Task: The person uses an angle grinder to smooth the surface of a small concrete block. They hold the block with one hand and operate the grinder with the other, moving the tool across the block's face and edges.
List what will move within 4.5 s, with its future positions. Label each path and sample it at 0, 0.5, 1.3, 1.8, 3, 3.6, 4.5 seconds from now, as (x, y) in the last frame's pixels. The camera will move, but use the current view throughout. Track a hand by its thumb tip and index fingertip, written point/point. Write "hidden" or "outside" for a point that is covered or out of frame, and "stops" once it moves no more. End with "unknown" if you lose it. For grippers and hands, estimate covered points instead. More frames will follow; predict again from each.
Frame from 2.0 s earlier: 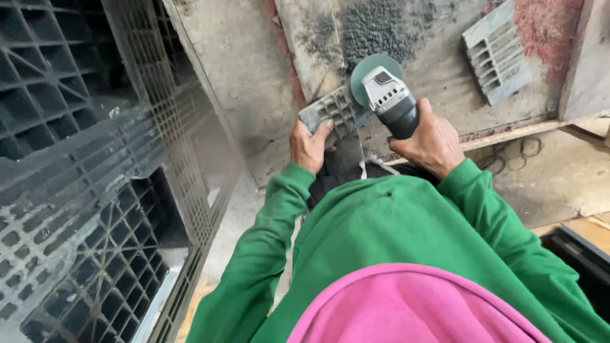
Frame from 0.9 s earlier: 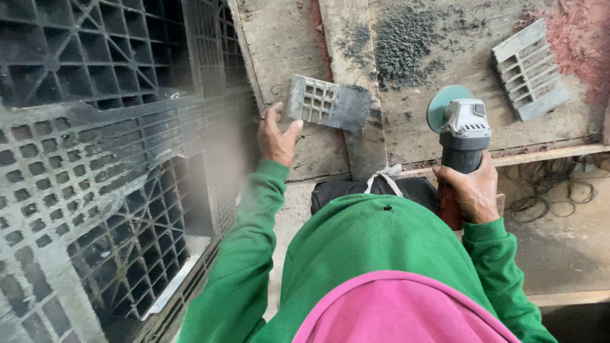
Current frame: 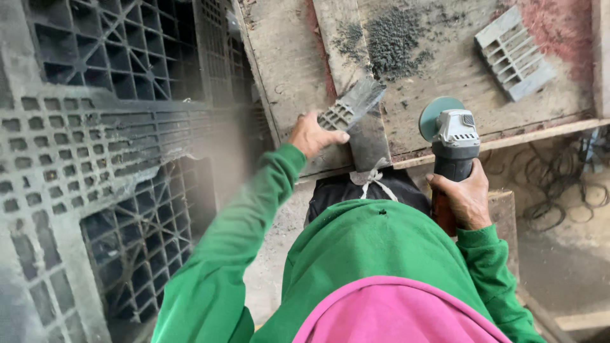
angle grinder with green disc: (455, 151) (473, 147) (465, 129) (450, 134) (412, 147) (411, 139) (414, 124)
gray block with grid holes: (351, 106) (356, 128) (357, 131) (372, 112) (368, 118) (366, 115) (369, 111)
left hand: (345, 138)/(329, 120) (357, 159)/(349, 144) (353, 148)/(360, 146) (350, 126)/(319, 109) (357, 140)/(347, 131) (353, 134)/(346, 126) (359, 131)/(350, 132)
right hand: (430, 176)/(450, 160) (453, 176)/(467, 157) (445, 158)/(459, 136) (434, 166)/(449, 145) (403, 179)/(427, 153) (401, 170)/(427, 145) (415, 157)/(435, 131)

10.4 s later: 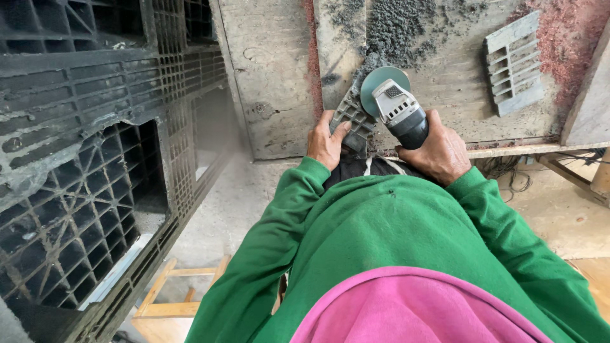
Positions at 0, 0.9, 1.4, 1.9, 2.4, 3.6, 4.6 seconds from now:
angle grinder with green disc: (402, 114) (403, 113) (404, 115) (434, 93) (421, 99) (382, 102) (381, 95)
gray block with grid holes: (358, 98) (359, 98) (358, 99) (356, 100) (341, 97) (339, 73) (338, 71)
left hand: (349, 123)/(340, 116) (349, 122)/(340, 115) (349, 122)/(341, 115) (342, 120)/(327, 116) (317, 95)/(314, 91) (325, 67)/(308, 52) (323, 62)/(306, 44)
right hand: (399, 152)/(423, 119) (401, 151)/(425, 118) (401, 152)/(426, 118) (420, 131)/(449, 104) (412, 138)/(435, 106) (372, 138)/(400, 118) (373, 128)/(400, 109)

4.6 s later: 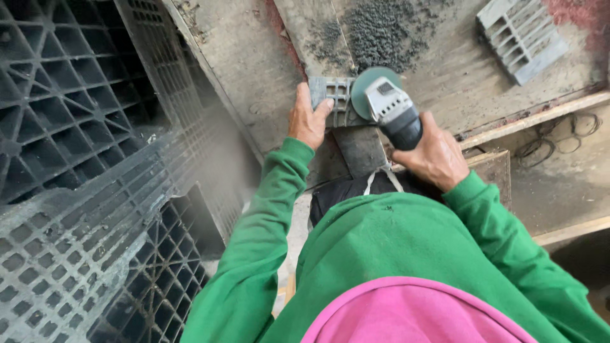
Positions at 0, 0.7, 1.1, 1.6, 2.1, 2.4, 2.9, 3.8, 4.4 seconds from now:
angle grinder with green disc: (395, 113) (398, 112) (396, 101) (403, 102) (398, 102) (394, 107) (394, 111) (413, 103) (400, 108)
right hand: (395, 148)/(418, 119) (396, 145)/(421, 118) (397, 147)/(421, 121) (402, 145)/(427, 118) (402, 139)/(424, 103) (399, 144)/(420, 113) (397, 151)/(420, 117) (412, 143)/(437, 112) (404, 146)/(424, 109)

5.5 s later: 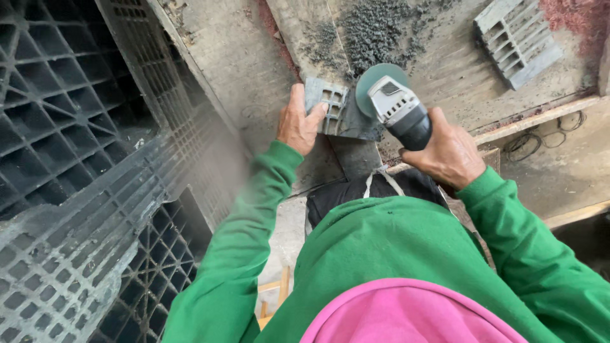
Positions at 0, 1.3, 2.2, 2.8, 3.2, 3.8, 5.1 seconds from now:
angle grinder with green disc: (401, 113) (400, 128) (399, 113) (402, 113) (398, 109) (398, 102) (403, 117)
gray block with grid holes: (343, 110) (339, 99) (341, 92) (340, 99) (335, 100) (332, 98) (334, 106)
left hand: (325, 103)/(309, 96) (320, 91)/(303, 81) (326, 88)/(310, 76) (322, 91)/(307, 81) (319, 94)/(303, 80) (316, 95)/(302, 86) (311, 95)/(294, 82)
right hand: (407, 153)/(430, 118) (406, 161)/(422, 127) (415, 151)/(432, 122) (422, 151)/(431, 114) (423, 148)/(434, 113) (423, 144)/(431, 103) (423, 144)/(420, 98)

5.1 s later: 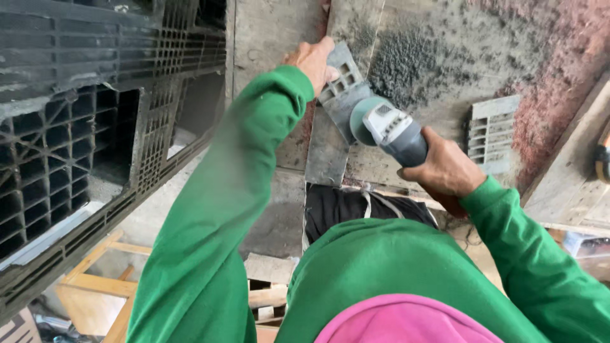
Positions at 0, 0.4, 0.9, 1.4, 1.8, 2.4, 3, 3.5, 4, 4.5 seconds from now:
angle grinder with green disc: (397, 136) (397, 125) (395, 142) (447, 164) (443, 168) (434, 174) (436, 175) (432, 172) (426, 166) (392, 156)
gray block with grid holes: (346, 92) (344, 89) (348, 89) (343, 117) (346, 119) (360, 132) (342, 123) (340, 121) (351, 137) (343, 130)
left hand: (335, 69)/(327, 47) (333, 71)/(325, 51) (335, 65)/(327, 43) (318, 119)/(307, 113) (321, 119)/(302, 107) (344, 144)/(340, 122) (328, 160)/(350, 145) (323, 160)/(342, 135) (336, 155)/(333, 134) (331, 133)/(326, 124)
right hand: (402, 167)/(416, 130) (400, 164)/(416, 131) (399, 177)/(416, 140) (422, 193)/(437, 172) (416, 192)/(433, 178) (407, 194)/(424, 181) (409, 194)/(425, 181) (407, 193)/(422, 180) (401, 190)/(415, 179) (377, 190)/(401, 173)

